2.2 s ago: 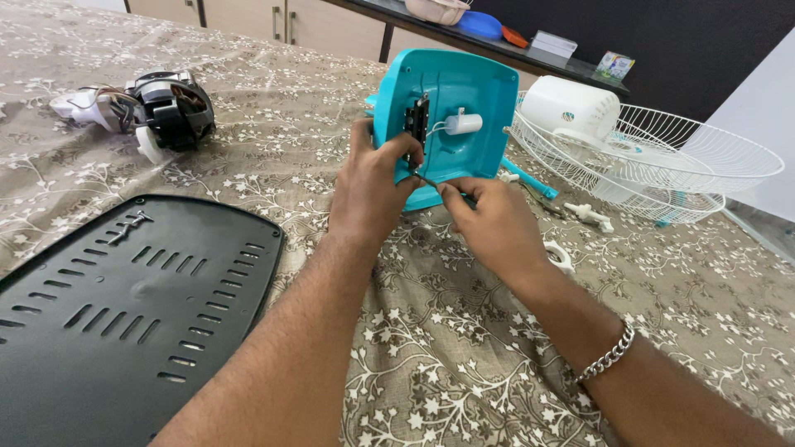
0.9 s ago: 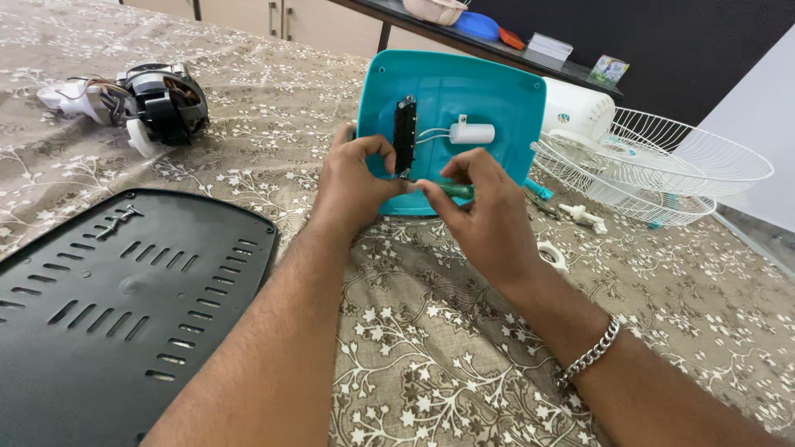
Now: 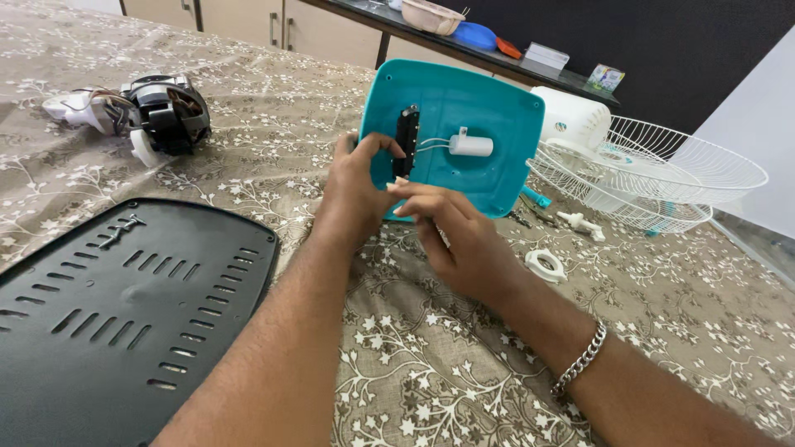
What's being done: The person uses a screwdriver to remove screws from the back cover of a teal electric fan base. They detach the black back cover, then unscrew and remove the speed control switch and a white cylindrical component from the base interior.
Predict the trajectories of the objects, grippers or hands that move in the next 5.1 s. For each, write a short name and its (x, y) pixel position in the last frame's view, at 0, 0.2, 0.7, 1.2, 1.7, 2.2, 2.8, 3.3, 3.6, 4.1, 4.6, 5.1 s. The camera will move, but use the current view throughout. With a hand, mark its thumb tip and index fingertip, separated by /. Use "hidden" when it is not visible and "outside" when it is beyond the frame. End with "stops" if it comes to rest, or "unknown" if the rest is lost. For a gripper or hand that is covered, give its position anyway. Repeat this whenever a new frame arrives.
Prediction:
green screwdriver: (422, 196) (417, 195) (418, 195) (419, 194) (415, 202) (414, 198) (419, 211) (419, 213) (424, 208) (419, 213) (463, 178) (445, 195)
left hand: (400, 194)/(394, 152) (399, 192)/(395, 150) (402, 192)/(403, 159) (400, 193)/(401, 158) (400, 193)/(400, 160) (401, 195)/(400, 161) (403, 191)/(402, 169) (404, 195)/(403, 174) (401, 194)/(405, 173) (398, 190)/(398, 171) (401, 194)/(401, 174) (407, 192)/(389, 180)
right hand: (419, 222)/(410, 214) (413, 219)/(414, 210) (416, 219)/(409, 207) (413, 216)/(396, 195) (411, 229)/(396, 220) (413, 224)/(400, 205) (425, 223)/(418, 214) (419, 223)/(412, 204) (426, 226)/(420, 218) (424, 226)/(412, 207) (448, 189)/(456, 170) (432, 199)/(435, 182)

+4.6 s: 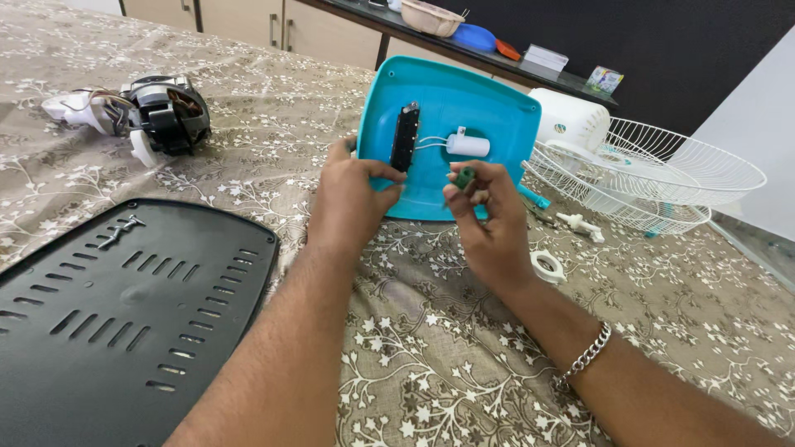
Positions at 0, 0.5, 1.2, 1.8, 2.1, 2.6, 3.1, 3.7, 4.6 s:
teal fan base: (447, 137) (446, 140) (439, 135) (439, 135) (439, 135) (439, 135) (439, 135) (432, 141) (424, 146)
green screwdriver: (462, 180) (444, 197) (431, 228) (429, 226) (428, 225) (427, 225) (492, 208) (492, 166) (490, 158)
small metal screw: (404, 184) (397, 180) hidden hidden hidden hidden hidden (269, 245) (269, 245)
left hand: (400, 196)/(401, 175) (406, 194)/(388, 181) (398, 185)/(365, 171) (374, 166)/(356, 173) (297, 196)/(273, 188) (262, 245)/(256, 219) (387, 128)/(325, 85) (418, 148)/(339, 103) (441, 155)/(440, 135)
right hand: (447, 191)/(455, 172) (431, 201)/(435, 184) (421, 239)/(418, 217) (417, 237)/(418, 216) (417, 236)/(417, 217) (415, 233)/(416, 215) (490, 177)/(486, 180) (490, 170)/(501, 162) (488, 165)/(497, 160)

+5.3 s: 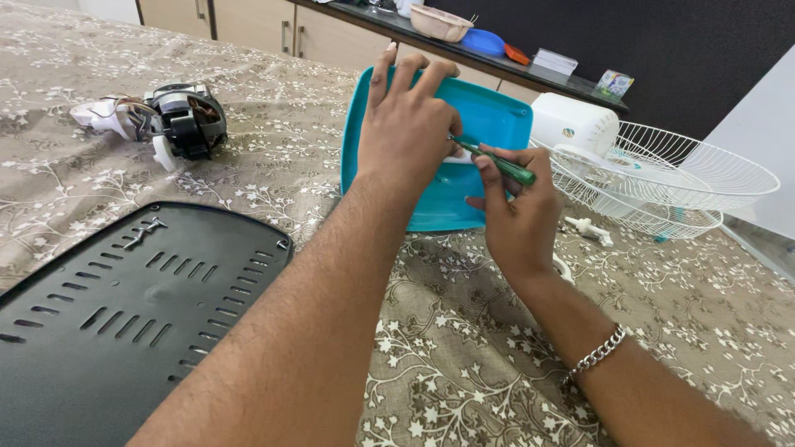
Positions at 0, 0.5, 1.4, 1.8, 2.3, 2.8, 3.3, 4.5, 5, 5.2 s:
green screwdriver: (492, 159) (489, 161) (486, 146) (478, 145) (479, 154) (474, 147) (478, 156) (469, 143) (549, 149) (509, 170)
left hand: (451, 158)/(453, 140) (452, 154)/(453, 145) (452, 163)/(458, 121) (452, 162)/(452, 138) (452, 163)/(453, 140) (439, 174)/(449, 140) (448, 169)/(450, 130) (448, 157)/(444, 139) (440, 149)/(449, 139) (440, 147)/(448, 142)
right hand: (483, 162)/(496, 161) (474, 163)/(497, 145) (489, 157)/(500, 121) (477, 166)/(487, 126) (483, 168)/(481, 138) (492, 167)/(482, 136) (484, 171)/(484, 145) (483, 165)/(478, 150) (536, 152)/(529, 144) (489, 162)/(491, 159)

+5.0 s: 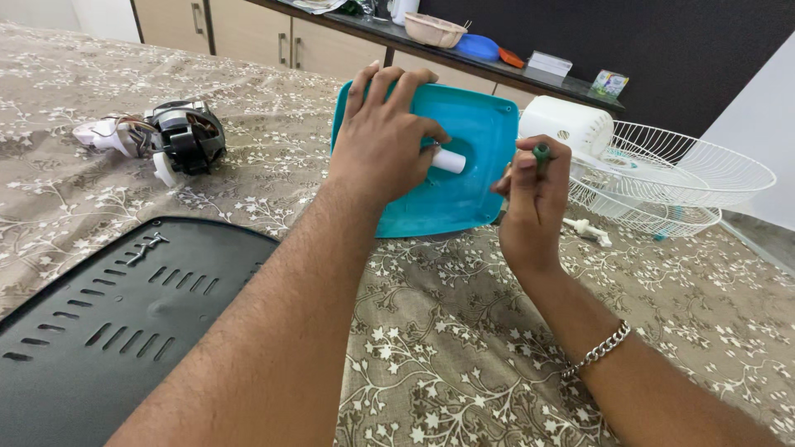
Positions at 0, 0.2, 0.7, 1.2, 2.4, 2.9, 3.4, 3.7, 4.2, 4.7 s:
green screwdriver: (539, 153) (502, 173) (476, 193) (481, 182) (480, 184) stops
right hand: (526, 156)/(519, 148) (481, 166)/(484, 164) (450, 188)/(467, 147) (461, 178)/(466, 160) (459, 180)/(459, 161) (459, 181)/(460, 160) (454, 181)/(458, 166) stops

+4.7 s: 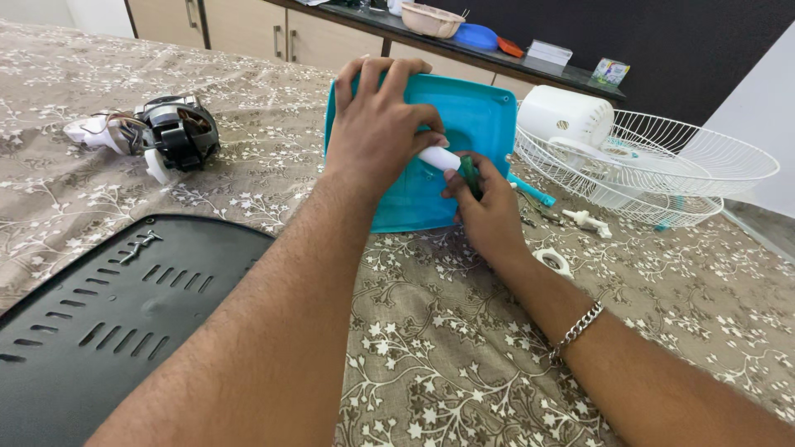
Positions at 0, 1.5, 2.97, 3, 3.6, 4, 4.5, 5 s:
teal fan base: (421, 153) (429, 148) (435, 143) (436, 143) (439, 146) (450, 147) stops
green screwdriver: (471, 176) (473, 177) (497, 162) (497, 162) (483, 187) (464, 178) (470, 174) (466, 167)
white cylindrical capacitor: (440, 158) (439, 156) (459, 169) (458, 169) (410, 221) stops
left hand: (439, 146)/(432, 134) (286, 252)/(280, 241) (406, 152)/(335, 96) (406, 152)/(336, 92) (405, 158)/(390, 113) (408, 176)/(399, 107) (402, 171)/(394, 117) (400, 163)/(392, 126)
right hand: (447, 175)/(451, 159) (449, 173)/(453, 159) (485, 159)/(480, 168) (485, 159)/(481, 169) (512, 157)/(481, 171) (457, 177)/(452, 168) (477, 167)/(481, 176) (471, 176)/(465, 165)

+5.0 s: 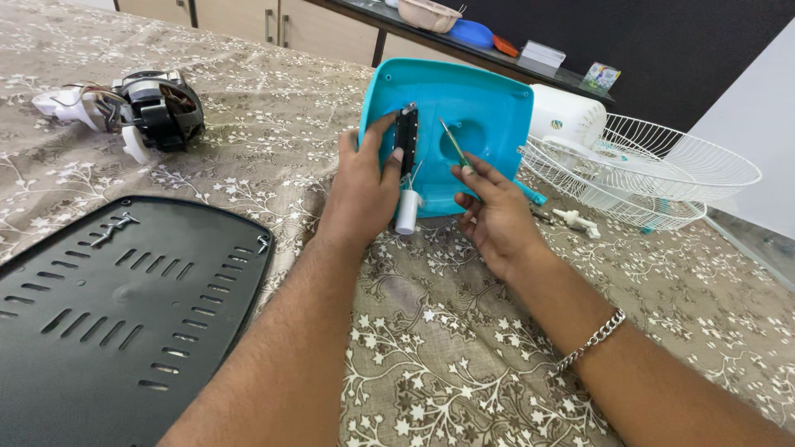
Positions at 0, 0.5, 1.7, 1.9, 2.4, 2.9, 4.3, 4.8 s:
green screwdriver: (463, 160) (455, 166) (466, 148) (462, 148) (458, 164) (450, 174) stops
left hand: (396, 153)/(390, 114) (403, 157)/(394, 101) (420, 170)/(412, 106) (424, 168)/(414, 106) (418, 158)/(409, 108) (414, 157)/(398, 112) (419, 152)/(413, 109) (415, 154)/(415, 110)
right hand: (468, 170)/(462, 159) (467, 167)/(445, 174) (459, 162)/(463, 136) (455, 165)/(458, 138) (462, 167)/(468, 165) (456, 163)/(435, 174) (457, 162)/(426, 170) (454, 163)/(421, 164)

